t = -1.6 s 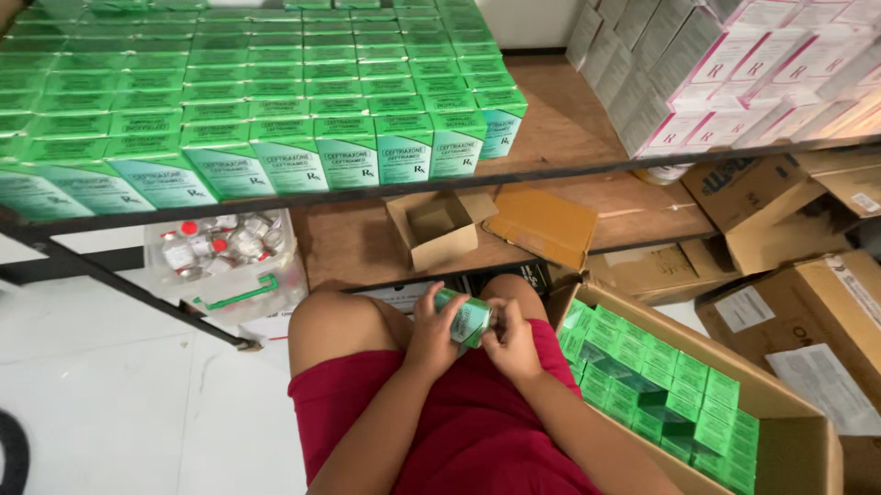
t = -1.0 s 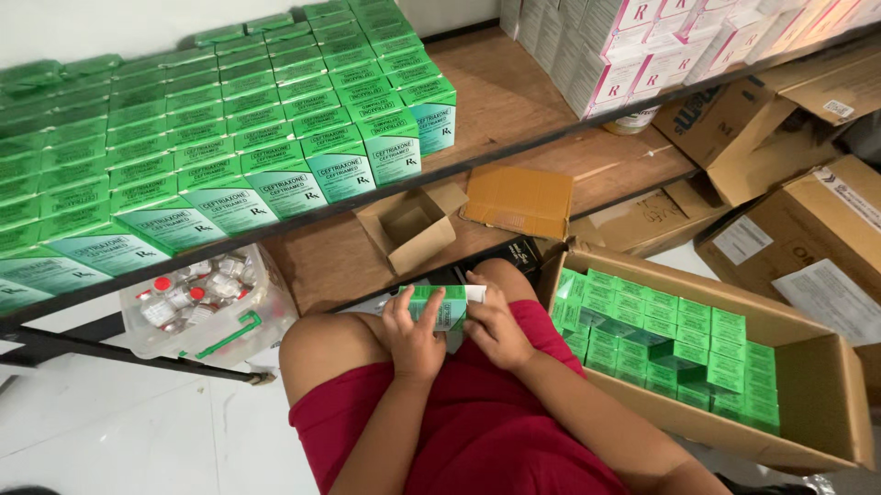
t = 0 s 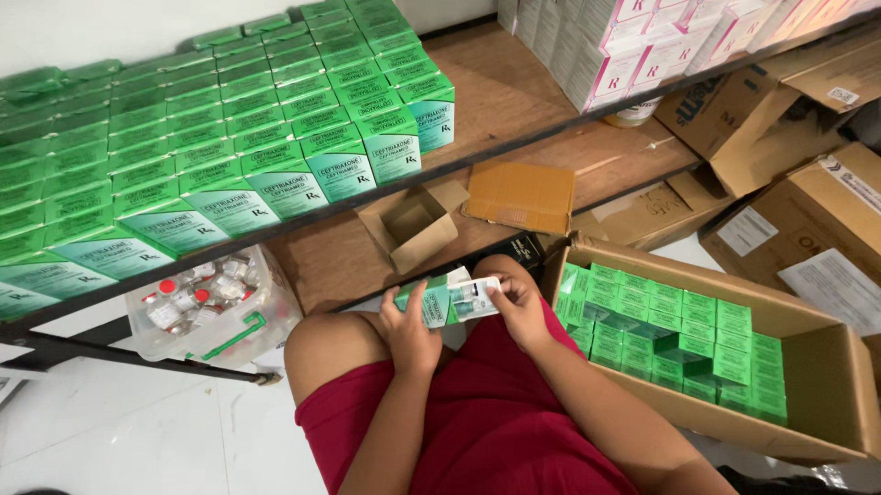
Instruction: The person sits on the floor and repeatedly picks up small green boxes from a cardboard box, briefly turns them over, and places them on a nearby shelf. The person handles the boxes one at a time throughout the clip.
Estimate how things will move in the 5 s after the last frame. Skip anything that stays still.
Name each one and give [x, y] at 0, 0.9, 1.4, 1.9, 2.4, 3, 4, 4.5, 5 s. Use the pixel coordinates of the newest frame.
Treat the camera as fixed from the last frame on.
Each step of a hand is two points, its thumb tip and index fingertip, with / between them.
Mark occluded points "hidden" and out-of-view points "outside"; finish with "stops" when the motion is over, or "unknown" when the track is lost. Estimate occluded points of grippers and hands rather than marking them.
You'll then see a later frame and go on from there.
left hand: [430, 323]/[423, 283] [447, 327]/[432, 285] [457, 324]/[427, 289] [458, 324]/[436, 288] [458, 322]/[432, 287] [446, 318]/[436, 292] [445, 318]/[416, 290] [451, 315]/[421, 286] [453, 316]/[418, 286]
right hand: [489, 289]/[490, 296] [483, 291]/[478, 294] [470, 307]/[463, 291] [467, 310]/[459, 291] [470, 308]/[467, 278] [475, 308]/[464, 298] [466, 321]/[458, 304] [468, 319]/[462, 306] [474, 313]/[466, 297]

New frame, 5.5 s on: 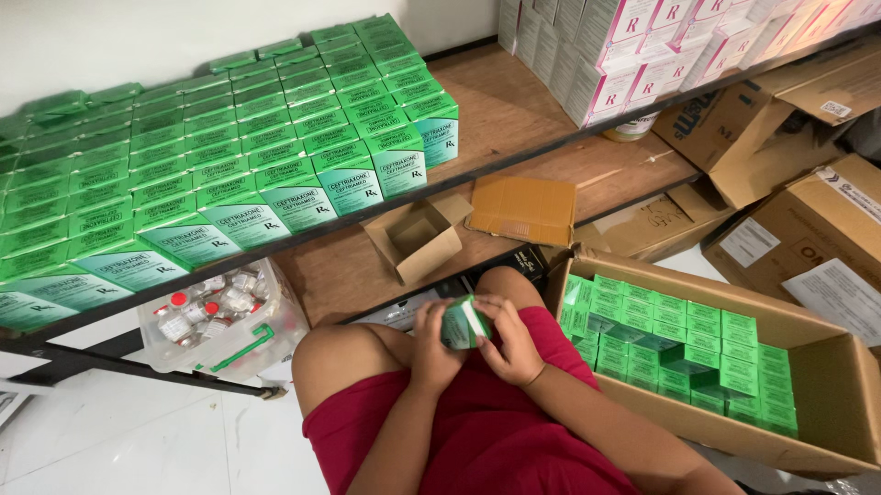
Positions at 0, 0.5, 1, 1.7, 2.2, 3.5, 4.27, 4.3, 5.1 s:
small green medicine box: [463, 323] [469, 332] [470, 335] [468, 173] [463, 152] [455, 145] stops
small green medicine box: hidden hidden hidden hidden hidden hidden [587, 327] [587, 327] [599, 302]
left hand: [471, 335]/[447, 299] [479, 349]/[463, 307] [483, 352]/[466, 313] [472, 333]/[416, 297] [466, 329]/[415, 295] [460, 337]/[420, 301] stops
right hand: [480, 337]/[476, 303] [484, 336]/[482, 297] [480, 330]/[475, 307] [489, 198]/[495, 157] [483, 144]/[462, 109] [596, 350]/[581, 311] [591, 334]/[586, 322] [591, 334]/[586, 321] [594, 326]/[600, 288]

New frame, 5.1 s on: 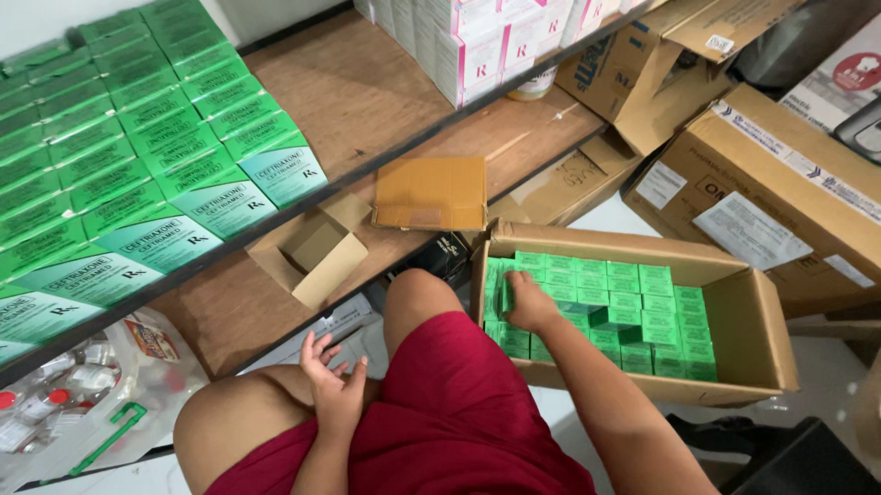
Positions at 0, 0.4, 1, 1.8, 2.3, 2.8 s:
small green medicine box: [508, 290] [393, 310] [338, 364] [351, 369] [346, 361] [371, 273]
left hand: [365, 363]/[313, 334] [373, 371]/[331, 330] [321, 348]/[323, 344] [322, 347]/[362, 343] stops
right hand: [507, 315]/[507, 275] [414, 319]/[426, 293] [357, 387]/[349, 357] [366, 378]/[351, 354] [347, 389]/[333, 359] [385, 295]/[392, 259]

